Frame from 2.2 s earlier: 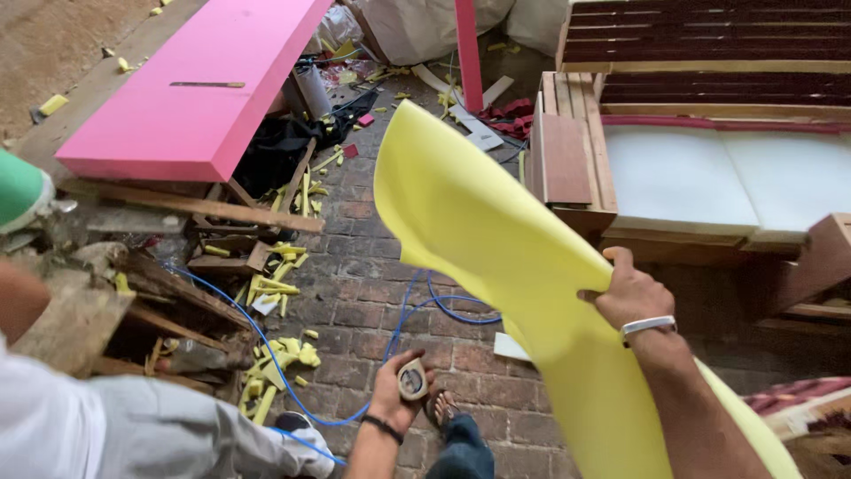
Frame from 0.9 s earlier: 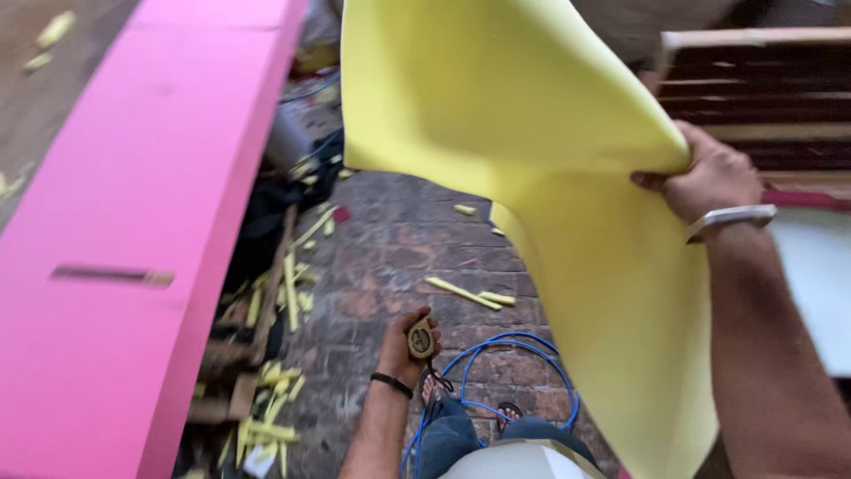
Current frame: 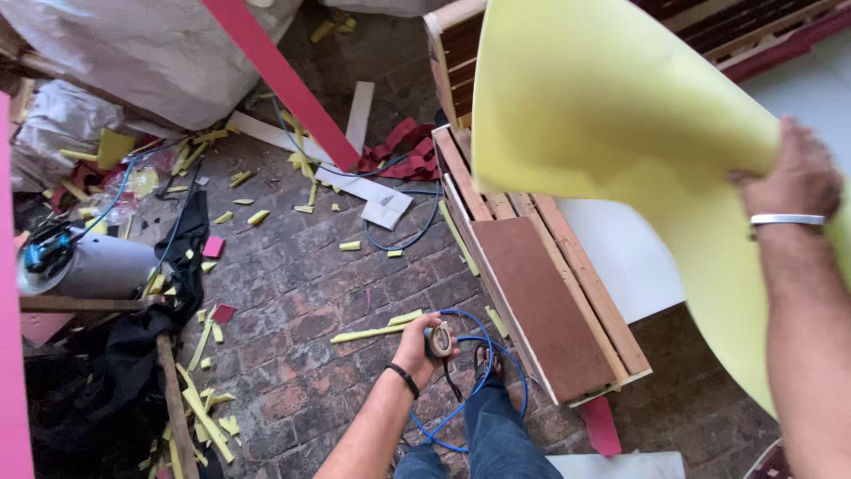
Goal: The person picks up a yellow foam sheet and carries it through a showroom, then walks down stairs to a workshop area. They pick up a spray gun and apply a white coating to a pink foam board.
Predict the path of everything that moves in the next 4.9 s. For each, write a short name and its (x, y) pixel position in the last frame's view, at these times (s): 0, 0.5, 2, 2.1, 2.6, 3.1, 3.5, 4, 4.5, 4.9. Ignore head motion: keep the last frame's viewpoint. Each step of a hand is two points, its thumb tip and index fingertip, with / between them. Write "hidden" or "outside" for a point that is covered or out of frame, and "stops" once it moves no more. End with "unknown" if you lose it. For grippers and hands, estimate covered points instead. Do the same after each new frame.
yellow foam sheet: (652, 153) (679, 190) hidden hidden hidden hidden hidden hidden hidden hidden
small tape measure: (440, 341) (531, 266) hidden hidden hidden hidden hidden hidden hidden hidden
left hand: (436, 322)/(439, 316) (541, 279)/(528, 259) outside outside outside outside outside outside outside outside
right hand: (719, 184)/(788, 123) (570, 368)/(582, 351) (173, 478)/(166, 464) outside outside outside outside outside outside outside

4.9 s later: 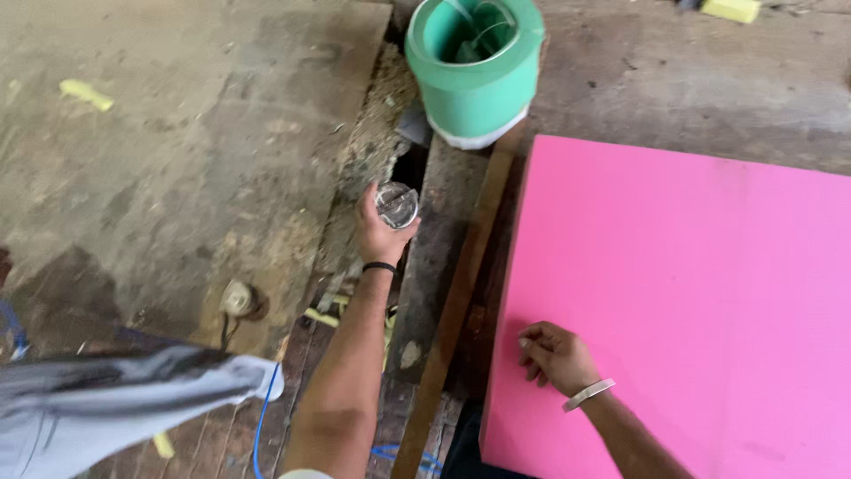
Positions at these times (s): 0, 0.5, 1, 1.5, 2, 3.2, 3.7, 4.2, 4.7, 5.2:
metal spray gun with cup: (396, 209) (382, 222) (401, 199) (325, 327) outside (746, 230) (712, 172) (794, 176) outside outside
blue air hose: (392, 452) (392, 452) (392, 452) outside outside (585, 427) (567, 410) (575, 407) (641, 422) (707, 441)
left hand: (419, 216)/(376, 181) (402, 240)/(373, 186) (415, 231)/(391, 169) (319, 314)/(262, 217) outside outside (558, 467)/(561, 469) (571, 452)/(575, 453) (665, 478)/(662, 468) outside
right hand: (526, 338)/(522, 337) (532, 339)/(529, 336) (531, 331)/(530, 335) (529, 328)/(525, 325) outside (679, 282)/(682, 268) (652, 225)/(660, 216) (721, 227)/(734, 207) outside outside

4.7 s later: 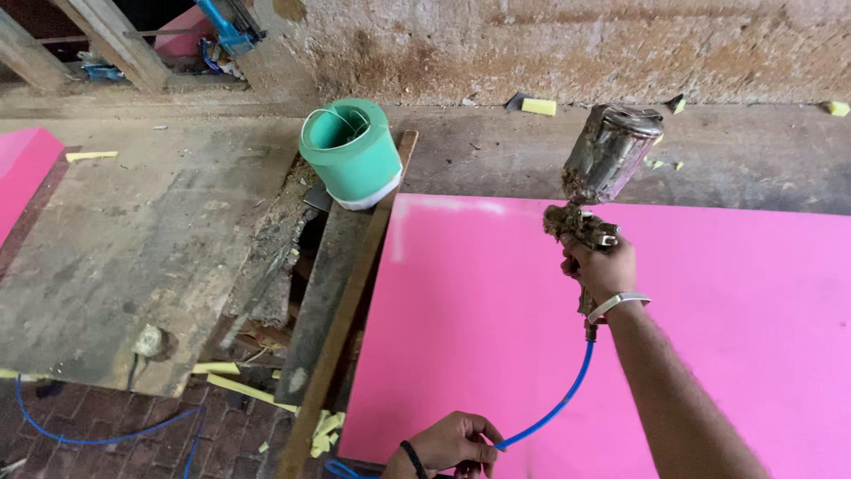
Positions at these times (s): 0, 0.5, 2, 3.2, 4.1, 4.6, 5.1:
metal spray gun with cup: (593, 197) (686, 205) outside outside outside outside outside
blue air hose: (519, 436) (571, 445) (719, 459) (850, 459) outside outside outside
left hand: (493, 453)/(497, 448) (580, 473)/(579, 463) (788, 475)/(774, 456) outside outside outside outside
right hand: (567, 239)/(573, 236) (655, 249)/(662, 244) outside outside outside outside outside

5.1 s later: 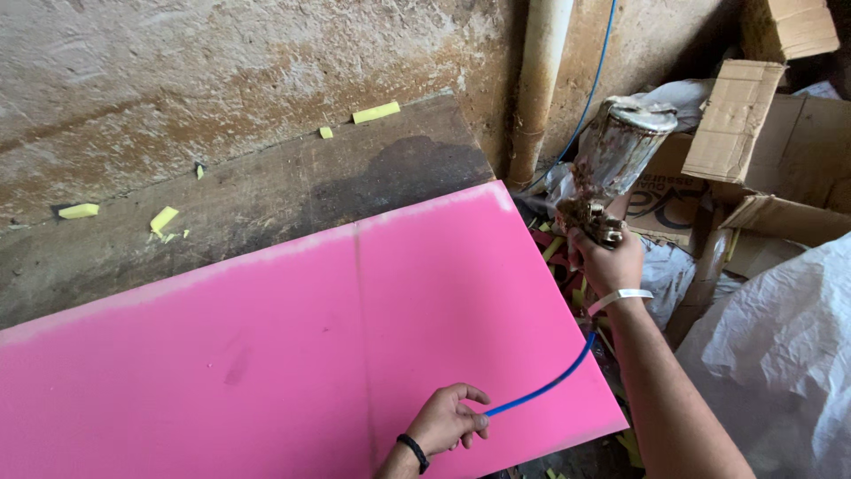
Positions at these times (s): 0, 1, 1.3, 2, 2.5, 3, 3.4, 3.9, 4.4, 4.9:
metal spray gun with cup: (606, 197) (661, 280) (685, 307) (744, 444) outside outside (697, 476) (580, 476) (615, 464) outside
blue air hose: (505, 407) outside outside outside outside outside outside outside outside outside
left hand: (485, 418)/(486, 404) outside/(527, 456) outside/(537, 476) outside outside outside outside outside outside outside
right hand: (574, 231)/(579, 236) (636, 326)/(647, 302) (653, 353)/(669, 326) outside/(726, 461) outside outside outside outside outside outside

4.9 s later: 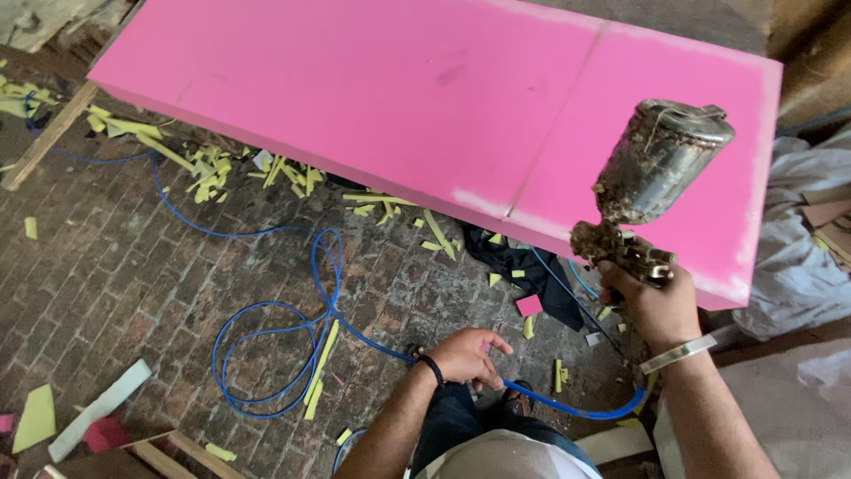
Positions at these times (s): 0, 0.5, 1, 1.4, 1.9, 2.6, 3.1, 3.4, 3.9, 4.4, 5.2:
metal spray gun with cup: (638, 213) (555, 176) (459, 138) (398, 110) (387, 112) (481, 169) (319, 89) (304, 81) (261, 57) (178, 37) (91, 3)
blue air hose: (521, 391) (476, 361) (415, 322) (380, 293) (378, 260) (374, 322) (298, 267) (287, 235) (261, 204) (177, 184) (111, 148)
left hand: (500, 385)/(509, 354) (462, 362)/(468, 332) (410, 326)/(418, 299) (376, 303)/(384, 277) (372, 272)/(381, 251) (363, 318)/(383, 294) (296, 279)/(302, 254) (282, 248)/(291, 226) (260, 220)/(269, 200) (185, 195)/(201, 181) (123, 169)/(140, 157)
right hand: (606, 266)/(611, 258) (529, 231)/(536, 224) (444, 193)/(453, 189) (390, 162)/(400, 154) (384, 155)/(390, 141) (451, 215)/(462, 212) (308, 138)/(324, 123) (298, 126)/(314, 113) (257, 100)/(272, 97) (172, 80)/(187, 77) (90, 40)/(105, 37)

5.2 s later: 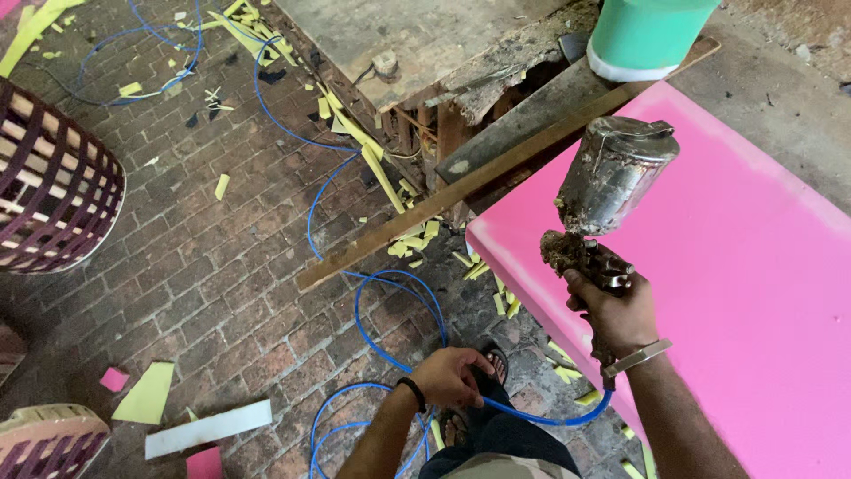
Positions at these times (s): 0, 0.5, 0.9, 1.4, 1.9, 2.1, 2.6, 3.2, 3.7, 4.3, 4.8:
metal spray gun with cup: (598, 226) (721, 143) (753, 170) (633, 305) (773, 327) (705, 397) (775, 367) outside outside outside outside
blue air hose: (503, 407) (548, 336) (523, 324) (442, 344) (472, 321) (465, 351) (477, 337) (483, 392) (524, 373) (544, 460) (606, 451)
left hand: (479, 404)/(489, 373) (522, 344)/(523, 336) (492, 332)/(490, 326) (430, 338)/(446, 330) (459, 322)/(468, 312) (456, 340)/(472, 333) (464, 328)/(476, 320) (473, 373)/(492, 364) (504, 361)/(514, 349) (535, 433)/(550, 426) (572, 427)/(581, 409)
right hand: (569, 276)/(577, 264) (671, 184)/(679, 182) (696, 211)/(699, 209) (578, 323)/(591, 319) (674, 323)/(718, 325) (626, 396)/(642, 401) (672, 359)/(699, 356) outside (789, 454)/(850, 467) outside outside

